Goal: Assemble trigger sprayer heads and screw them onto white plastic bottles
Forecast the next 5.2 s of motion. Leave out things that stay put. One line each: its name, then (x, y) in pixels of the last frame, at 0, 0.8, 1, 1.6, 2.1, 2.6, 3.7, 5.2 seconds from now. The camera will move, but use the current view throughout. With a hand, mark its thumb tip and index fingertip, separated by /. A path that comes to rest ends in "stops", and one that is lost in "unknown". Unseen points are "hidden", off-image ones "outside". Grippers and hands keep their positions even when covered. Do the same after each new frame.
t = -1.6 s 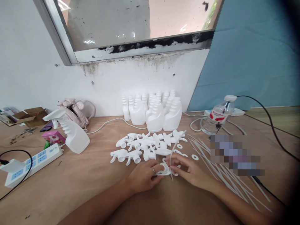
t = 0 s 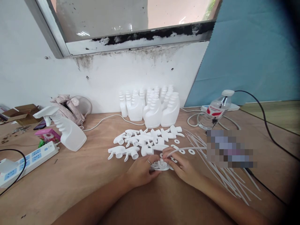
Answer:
white trigger sprayer head: (160, 165) (159, 166) (158, 166) (190, 161) hidden hidden (164, 119) (157, 132)
thin translucent dip tube: (184, 149) (163, 153) (167, 145) (190, 126) (244, 83) (235, 100) hidden hidden
white plastic bottle: (152, 115) (152, 115) (152, 115) (152, 115) (155, 114) (139, 110) (160, 163) (154, 167)
left hand: (159, 172)/(160, 162) (159, 173)/(159, 166) (160, 173)/(157, 162) (149, 119)/(148, 121) (152, 121)/(149, 112) (129, 116)/(135, 106) (159, 126)/(163, 111) (160, 135)/(149, 135)
right hand: (166, 159)/(164, 160) (163, 162)/(163, 168) (165, 161)/(162, 160) (187, 157)/(185, 146) unknown

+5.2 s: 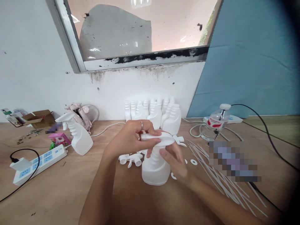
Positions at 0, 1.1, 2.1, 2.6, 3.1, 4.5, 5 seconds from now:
white trigger sprayer head: (158, 139) (158, 142) (164, 142) (155, 148) (74, 116) (74, 119) (74, 119)
white plastic bottle: (156, 167) (156, 174) (161, 175) (154, 181) (87, 141) stops
left hand: (161, 141)/(152, 141) (160, 144)/(150, 143) (117, 139)/(112, 139) (148, 146)/(147, 142) (75, 117)/(69, 115) (153, 150)/(153, 143) (154, 166)/(158, 159)
right hand: (158, 148)/(154, 135) (155, 153)/(150, 145) (151, 157)/(150, 156) (154, 179)/(137, 158) (159, 151)/(153, 130) (179, 180)/(173, 175) (171, 174)/(170, 173)

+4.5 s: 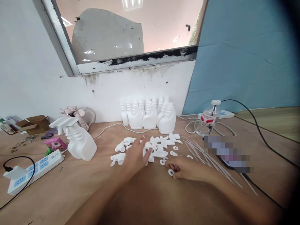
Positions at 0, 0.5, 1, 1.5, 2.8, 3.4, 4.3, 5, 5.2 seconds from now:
white trigger sprayer head: (149, 156) (151, 159) (152, 163) (159, 172) (160, 174) (161, 172) (154, 170) (163, 172) (164, 172)
small white ring gasket: (171, 172) (166, 170) (163, 162) (162, 162) hidden hidden hidden hidden hidden
left hand: (149, 149)/(149, 142) (151, 164)/(155, 158) (154, 167)/(153, 158) (160, 179)/(158, 168) (159, 179)/(161, 175) (159, 179)/(159, 175) stops
right hand: (176, 176)/(170, 171) (168, 171)/(167, 170) (167, 159)/(163, 160) (167, 164)/(163, 163) (163, 178)/(157, 172) (163, 176)/(159, 174) (161, 176)/(154, 172) (209, 143)/(208, 145) (220, 150)/(224, 151)

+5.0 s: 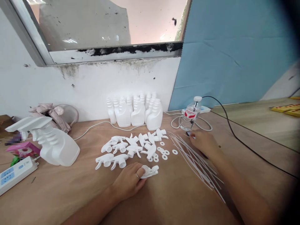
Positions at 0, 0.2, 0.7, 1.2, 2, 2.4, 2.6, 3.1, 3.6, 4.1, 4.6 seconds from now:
thin translucent dip tube: hidden hidden hidden (178, 143) (167, 147) (167, 147) (167, 147) (167, 148) (167, 150) (167, 155) (174, 173)
left hand: (145, 177)/(145, 176) (145, 177)/(146, 175) (145, 177)/(146, 176) (145, 177)/(145, 176) (145, 177)/(148, 166) (146, 178)/(149, 166) (146, 178)/(149, 167) (146, 178)/(149, 167) (146, 178)/(149, 166) (146, 178)/(149, 166) (147, 180)/(148, 169)
right hand: (191, 137)/(190, 139) (200, 143)/(203, 143) (198, 145)/(200, 143) (175, 135)/(176, 140) (165, 151)/(162, 153) (165, 152)/(162, 155) (165, 152)/(162, 155) (165, 153)/(161, 156) (166, 153)/(162, 156) (157, 161)/(153, 165) (147, 169)/(148, 177)

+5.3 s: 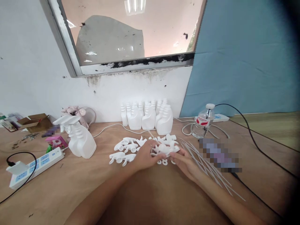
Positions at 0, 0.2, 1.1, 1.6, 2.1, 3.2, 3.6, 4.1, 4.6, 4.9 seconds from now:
white trigger sprayer head: (165, 150) (195, 135) (206, 115) (196, 105) (206, 104) (182, 109) (159, 125) (150, 129) (150, 133) (149, 133)
thin translucent dip tube: (152, 136) (182, 113) (177, 121) (169, 108) (173, 107) hidden hidden hidden hidden hidden
white plastic bottle: (164, 122) (164, 122) (123, 116) (122, 118) (123, 118) (154, 145) (151, 158) (148, 160) stops
left hand: (164, 155)/(162, 147) (161, 127)/(161, 122) (114, 123)/(117, 116) (113, 124)/(115, 119) (115, 124)/(117, 118) (149, 149)/(146, 138) (149, 125)/(151, 119) (153, 129)/(147, 129) (152, 133)/(143, 132) (152, 134)/(143, 133)
right hand: (170, 153)/(168, 148) (196, 137)/(193, 135) (202, 120)/(204, 113) (190, 109)/(196, 102) (199, 107)/(205, 101) (178, 114)/(170, 119) (153, 131)/(152, 136) (152, 138)/(147, 139) (147, 142)/(144, 134) (146, 142)/(144, 136)

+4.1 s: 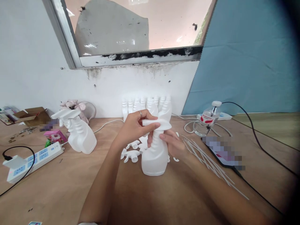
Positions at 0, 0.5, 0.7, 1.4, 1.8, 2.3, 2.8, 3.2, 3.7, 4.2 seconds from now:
white trigger sprayer head: (157, 125) (157, 129) (157, 129) (158, 131) (158, 132) (160, 133) (160, 134) (141, 131) (84, 112) (77, 115)
white plastic bottle: (155, 157) (154, 158) (155, 159) (155, 162) (155, 163) (157, 163) (157, 164) (147, 162) (97, 144) (91, 138)
left hand: (161, 125)/(154, 124) (160, 129)/(149, 128) (160, 130)/(150, 129) (160, 133)/(149, 131) (161, 134)/(149, 132) (133, 113)/(132, 115) (144, 123)/(144, 126) (136, 131)/(134, 129) (84, 112)/(80, 111) (82, 117)/(79, 117)
right hand: (159, 135)/(153, 135) (154, 138)/(149, 130) (153, 139)/(149, 132) (153, 144)/(152, 143) (156, 143)/(149, 138) (155, 157)/(151, 148) (154, 157)/(149, 147) (147, 169)/(135, 146) (128, 180)/(124, 176) (128, 179)/(127, 181)

